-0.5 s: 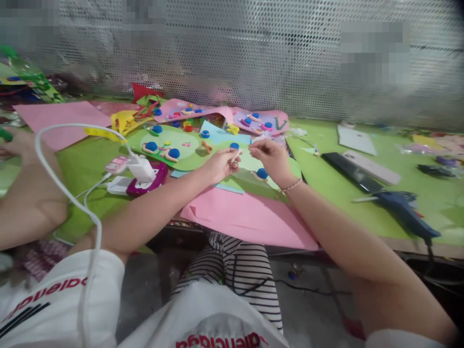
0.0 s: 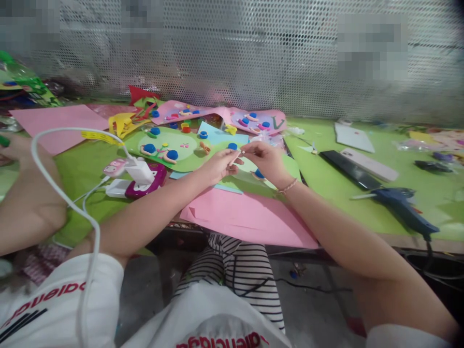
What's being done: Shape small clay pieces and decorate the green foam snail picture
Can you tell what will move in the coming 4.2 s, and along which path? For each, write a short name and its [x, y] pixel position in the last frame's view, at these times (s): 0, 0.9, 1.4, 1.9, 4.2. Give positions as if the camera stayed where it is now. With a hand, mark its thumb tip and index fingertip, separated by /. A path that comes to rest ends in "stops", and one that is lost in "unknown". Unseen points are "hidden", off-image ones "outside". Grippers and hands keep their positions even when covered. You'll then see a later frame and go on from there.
peach clay strip: [235, 159] [234, 161] [235, 158] [236, 158] [225, 182]
right hand: [244, 154]/[242, 151] [241, 154]/[238, 155] [244, 147]/[241, 155] [241, 154]/[240, 154] [228, 176]/[217, 175]

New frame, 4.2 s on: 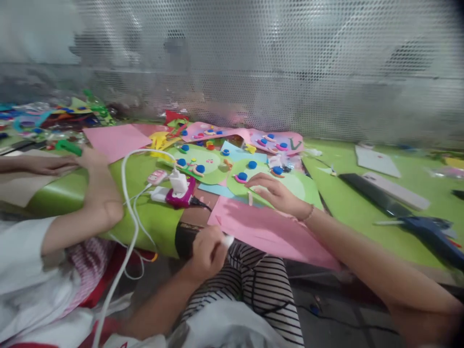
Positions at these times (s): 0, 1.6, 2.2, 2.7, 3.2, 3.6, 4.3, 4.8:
pink cartoon earphone case: [157, 178] [157, 178] [140, 173] [167, 208] [192, 206] [203, 206] [208, 203] [214, 203]
right hand: [254, 191]/[243, 190] [207, 185]/[214, 178] [212, 180]/[210, 173] [210, 187]/[204, 176] [213, 191]/[200, 183] [213, 189]/[200, 182] [208, 187]/[208, 183] [210, 185]/[210, 181]

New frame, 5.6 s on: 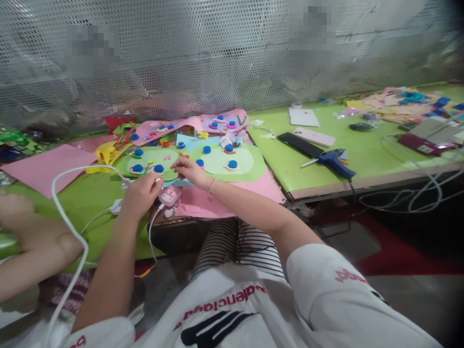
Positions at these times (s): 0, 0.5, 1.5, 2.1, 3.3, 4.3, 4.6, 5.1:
pink cartoon earphone case: [170, 196] [170, 196] [170, 196] [170, 196] [169, 194] [166, 196] [165, 197] [160, 196]
left hand: [162, 181]/[163, 178] [167, 173]/[169, 173] [164, 194]/[159, 199] [166, 187]/[164, 187] [176, 198]/[163, 188] [175, 200]/[159, 190] [169, 202]/[155, 192] [168, 201]/[152, 192]
right hand: [176, 169]/[173, 168] [176, 171]/[173, 170] [174, 180]/[169, 180] [167, 191]/[159, 189] [166, 180]/[173, 178] [170, 182]/[165, 188] [171, 183]/[159, 188] [168, 183]/[158, 181]

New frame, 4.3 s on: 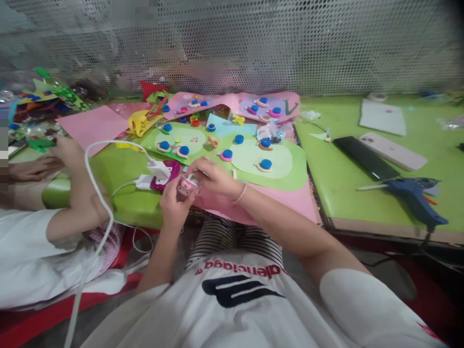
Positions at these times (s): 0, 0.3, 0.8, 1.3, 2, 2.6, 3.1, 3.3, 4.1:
pink cartoon earphone case: [187, 187] [186, 186] [182, 183] [145, 193] [139, 167] stops
peach clay strip: [234, 174] [234, 174] [234, 174] [234, 174] [234, 174] [233, 173] [256, 149] [252, 151] [251, 157]
left hand: [195, 190]/[182, 176] [189, 190]/[177, 176] [189, 189]/[174, 176] [156, 191]/[142, 186] unknown
right hand: [194, 171]/[187, 176] [195, 173]/[182, 176] [191, 171]/[181, 166] [191, 188]/[181, 194] [240, 170]/[237, 165] [238, 174]/[232, 164] [253, 149]/[255, 138] [250, 150]/[253, 142] [251, 157]/[251, 147]

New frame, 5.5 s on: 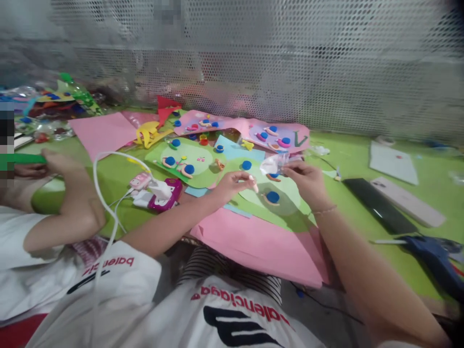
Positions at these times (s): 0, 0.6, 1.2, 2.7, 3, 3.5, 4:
clear plastic bag of white clay: [274, 165] [264, 181] [262, 188] [251, 192] [253, 190] [255, 184] [255, 183]
peach clay strip: [255, 187] [257, 193] [257, 197] [253, 191] [254, 189] [257, 197] [255, 191]
left hand: [257, 181]/[254, 185] [263, 187]/[257, 190] [262, 189]/[255, 192] [257, 180]/[251, 189] [257, 178]/[252, 187] [262, 188]/[255, 196] [257, 183]/[257, 187]
right hand: [281, 168]/[282, 167] [267, 180]/[264, 183] [265, 186]/[262, 183] [252, 193]/[250, 194] [257, 189]/[252, 191] [263, 186]/[258, 188] [261, 184]/[257, 184]

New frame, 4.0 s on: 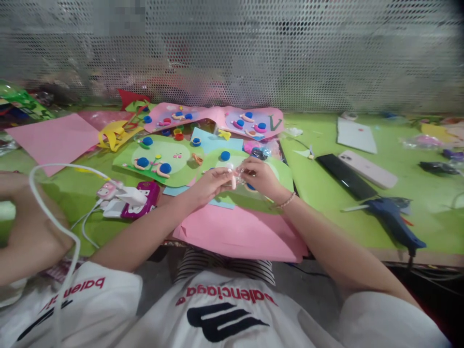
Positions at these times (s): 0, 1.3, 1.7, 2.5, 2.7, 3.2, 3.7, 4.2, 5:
clear plastic bag of white clay: [233, 173] [236, 171] [234, 174] [233, 175] [236, 173] [235, 168] [236, 170] [236, 168] [257, 143]
peach clay strip: [233, 182] [225, 185] [225, 188] [227, 191] [228, 189] [227, 186] [231, 185] stops
left hand: [234, 173]/[235, 177] [233, 173]/[230, 178] [234, 177]/[231, 180] [237, 183]/[231, 185] [236, 181]/[232, 184] [234, 177]/[230, 181] [236, 175]/[234, 181] [234, 174]/[230, 187] [236, 176]/[239, 182]
right hand: [240, 173]/[235, 174] [241, 169]/[235, 169] [238, 172]/[235, 175] [237, 177]/[234, 177] [244, 169]/[246, 169] [243, 161]/[244, 161] [248, 155]/[247, 165] [247, 157]/[244, 157] [256, 148]/[260, 159]

